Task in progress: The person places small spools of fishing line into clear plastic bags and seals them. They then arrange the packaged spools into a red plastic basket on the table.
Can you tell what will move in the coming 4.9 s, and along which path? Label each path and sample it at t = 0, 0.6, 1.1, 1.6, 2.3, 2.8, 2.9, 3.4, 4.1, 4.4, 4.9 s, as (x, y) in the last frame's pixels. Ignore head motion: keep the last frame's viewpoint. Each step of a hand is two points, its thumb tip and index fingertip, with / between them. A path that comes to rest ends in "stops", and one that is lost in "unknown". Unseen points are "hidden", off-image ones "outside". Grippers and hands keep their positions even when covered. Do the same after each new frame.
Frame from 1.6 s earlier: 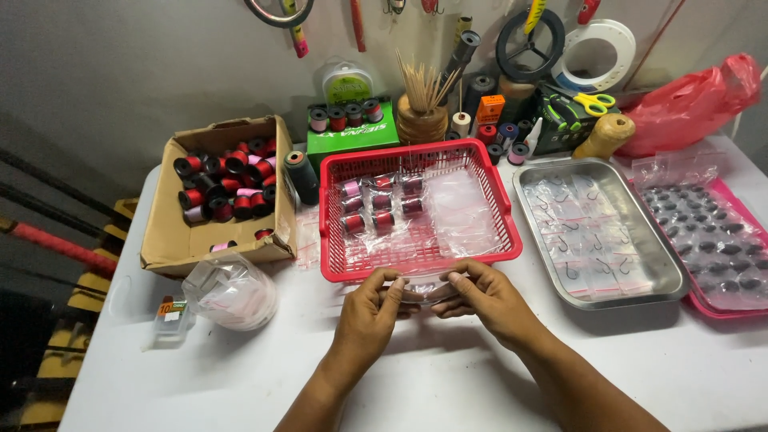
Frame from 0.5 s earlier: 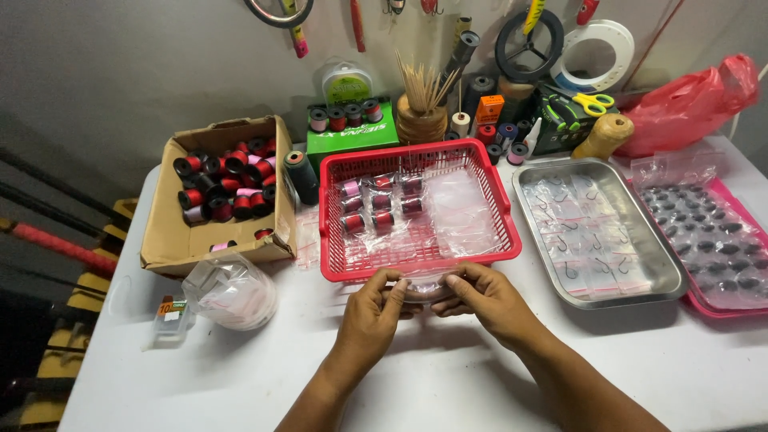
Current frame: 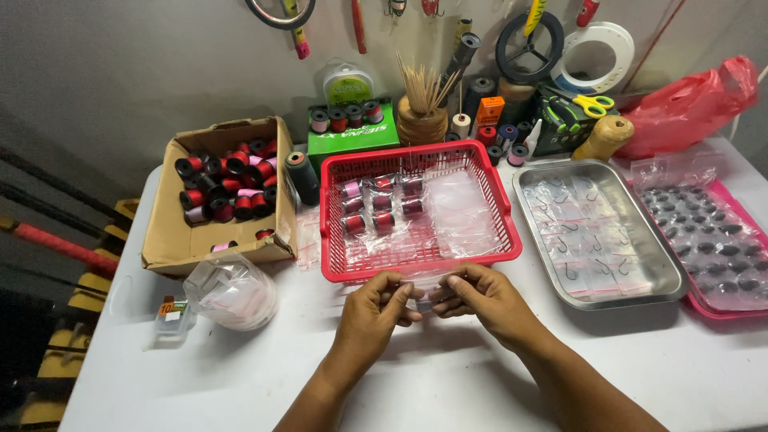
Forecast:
clear zip bag with lilac spool: (426, 293) (427, 296) (424, 296) (424, 292) (424, 293) (425, 293) (425, 294) (428, 293) (427, 298) (430, 301) (433, 307)
left hand: (410, 288)/(410, 290) (411, 288)/(411, 289) (408, 287)/(412, 287) (408, 287)/(412, 289) (407, 287)/(409, 287) (408, 286)/(412, 287) (409, 287)/(411, 288) (409, 288)/(412, 290) (416, 295)/(417, 295) (430, 304)/(423, 305) (434, 312)/(427, 305)
right hand: (451, 280)/(441, 287) (449, 282)/(450, 280) (449, 283)/(448, 281) (449, 283)/(446, 282) (448, 284)/(444, 283) (450, 283)/(446, 283) (450, 283)/(446, 283) (453, 283)/(452, 283) (441, 295)/(445, 298) (437, 301)/(437, 298) (437, 303)/(433, 301)

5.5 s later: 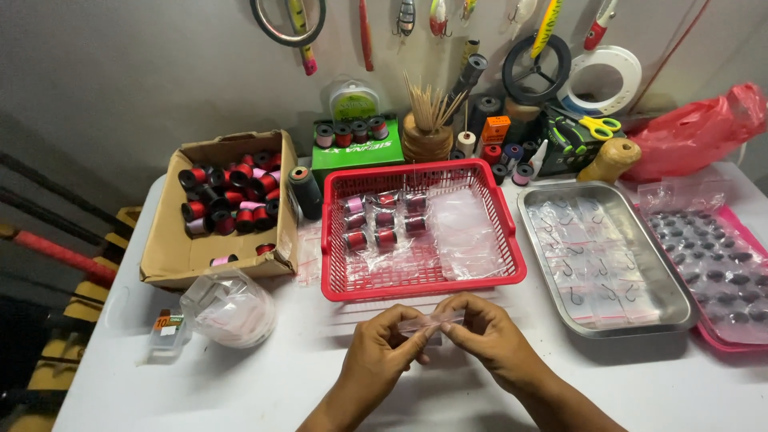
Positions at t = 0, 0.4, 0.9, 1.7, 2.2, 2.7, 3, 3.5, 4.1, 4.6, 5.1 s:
left hand: (437, 332)/(429, 334) (435, 329)/(428, 332) (435, 330)/(427, 333) (429, 326)/(425, 329) (432, 327)/(425, 332) (436, 332)/(432, 329) (436, 332)/(430, 330) (427, 324)/(425, 323) (424, 323)/(422, 322) (433, 328)/(427, 329) (438, 333)/(432, 334)

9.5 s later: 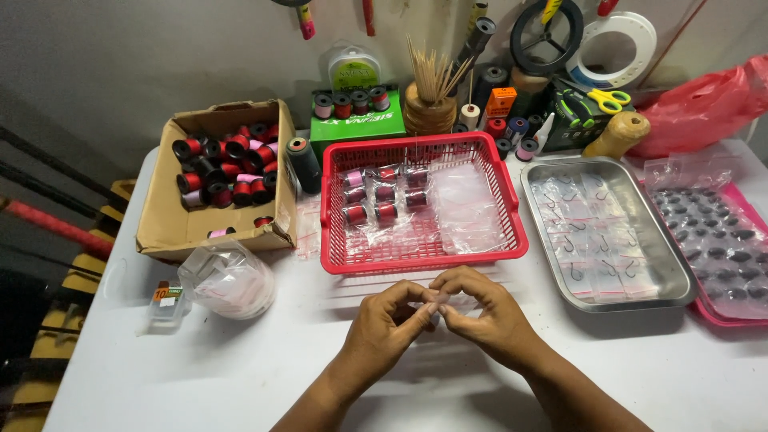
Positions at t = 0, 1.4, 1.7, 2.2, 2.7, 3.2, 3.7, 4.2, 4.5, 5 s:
clear zip bag with lilac spool: (438, 310) (438, 309) (437, 310) (439, 308) (428, 304) (437, 321) (445, 317) (439, 323) stops
right hand: (436, 311)/(438, 305) (437, 308)/(438, 304) (436, 308)/(436, 304) (440, 313)/(441, 306) (440, 315)/(431, 302) (441, 318)/(445, 304) (446, 320)/(449, 311) (441, 315)/(445, 313) (445, 317)/(450, 318) (448, 320)/(451, 322)

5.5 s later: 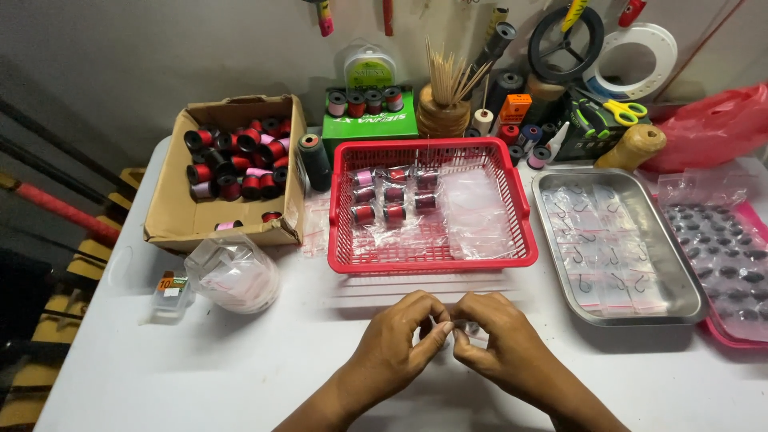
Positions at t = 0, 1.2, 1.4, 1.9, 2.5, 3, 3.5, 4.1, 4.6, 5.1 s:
left hand: (449, 324)/(443, 332) (450, 321)/(441, 327) (447, 321)/(439, 326) (442, 315)/(436, 322) (445, 321)/(438, 326) (443, 318)/(435, 323) (451, 323)/(440, 323) (443, 316)/(432, 320) (448, 320)/(437, 324) (450, 320)/(438, 323)

